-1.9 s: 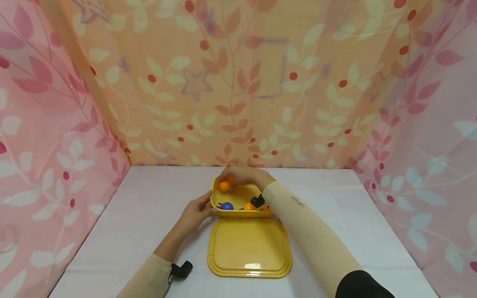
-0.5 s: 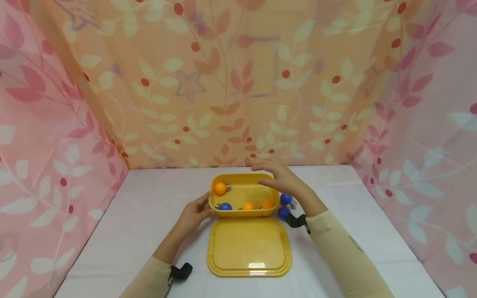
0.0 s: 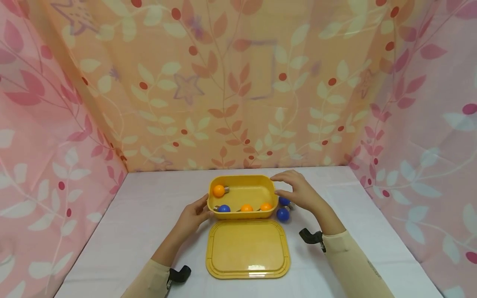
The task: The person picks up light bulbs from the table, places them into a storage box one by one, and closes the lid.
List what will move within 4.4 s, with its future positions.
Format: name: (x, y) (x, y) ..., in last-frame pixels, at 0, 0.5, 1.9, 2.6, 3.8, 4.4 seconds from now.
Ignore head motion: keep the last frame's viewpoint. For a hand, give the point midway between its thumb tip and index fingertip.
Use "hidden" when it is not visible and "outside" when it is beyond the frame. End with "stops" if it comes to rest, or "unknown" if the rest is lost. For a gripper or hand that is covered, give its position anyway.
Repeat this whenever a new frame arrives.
blue light bulb: (285, 201) (285, 201) (285, 200) (285, 196) (262, 180) (250, 177)
right hand: (273, 187) (282, 192) (285, 200) (286, 196) (260, 181) (249, 177)

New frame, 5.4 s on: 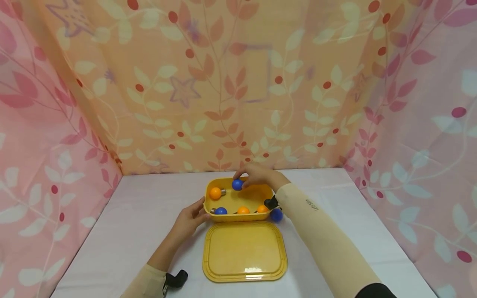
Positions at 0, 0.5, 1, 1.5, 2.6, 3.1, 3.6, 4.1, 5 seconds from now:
right hand: (236, 185) (232, 191) (232, 191) (233, 188) (269, 194) (281, 204) (281, 211) stops

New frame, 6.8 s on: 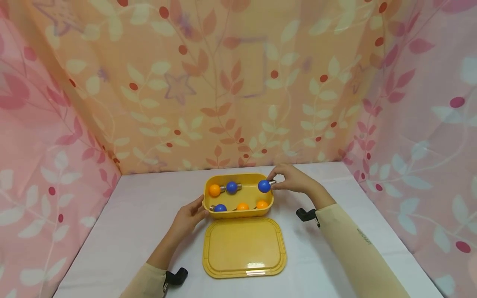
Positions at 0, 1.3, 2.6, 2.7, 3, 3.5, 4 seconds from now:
blue light bulb: (265, 186) (247, 183) stops
right hand: (268, 186) (248, 181) (247, 186) (247, 186) (248, 187) (250, 184) (252, 185)

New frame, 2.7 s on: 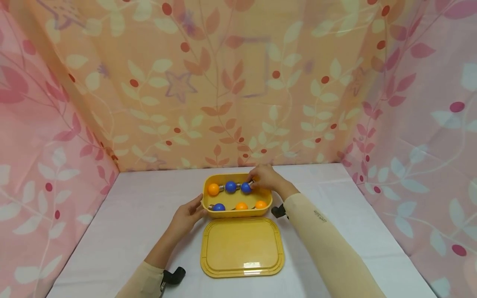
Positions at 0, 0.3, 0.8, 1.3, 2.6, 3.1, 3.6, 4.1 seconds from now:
left hand: (203, 203) (203, 203) (203, 203) (203, 203) (203, 204) (199, 215) (200, 235) (201, 245)
right hand: (247, 186) (248, 187) (250, 184) (251, 185) (274, 203) (280, 215) (279, 227) (279, 235)

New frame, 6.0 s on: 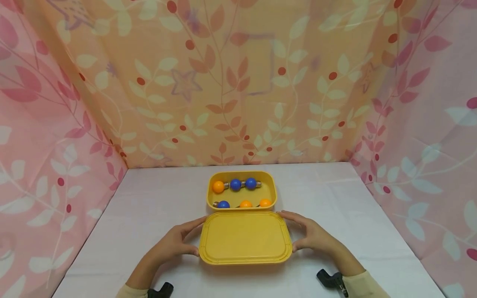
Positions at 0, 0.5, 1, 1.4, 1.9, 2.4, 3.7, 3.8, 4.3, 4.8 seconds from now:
yellow plastic box lid: (245, 237) (245, 234) (245, 231) (246, 230) (246, 225) (245, 217) (242, 185) (242, 184) (245, 187) (246, 190)
left hand: (203, 236) (202, 231) (202, 228) (202, 226) (201, 221) (200, 215) (199, 192) (199, 191) (202, 193) (203, 199)
right hand: (284, 233) (284, 231) (284, 228) (284, 225) (285, 221) (285, 215) (282, 189) (284, 188) (286, 191) (287, 194)

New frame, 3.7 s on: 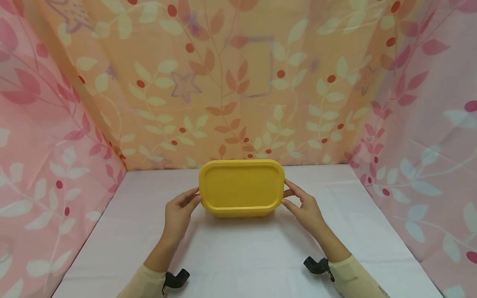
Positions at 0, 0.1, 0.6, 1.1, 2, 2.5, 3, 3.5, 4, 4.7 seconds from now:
right hand: (282, 191) (283, 190) (286, 194) (287, 196) (279, 193) (275, 193) (274, 194) stops

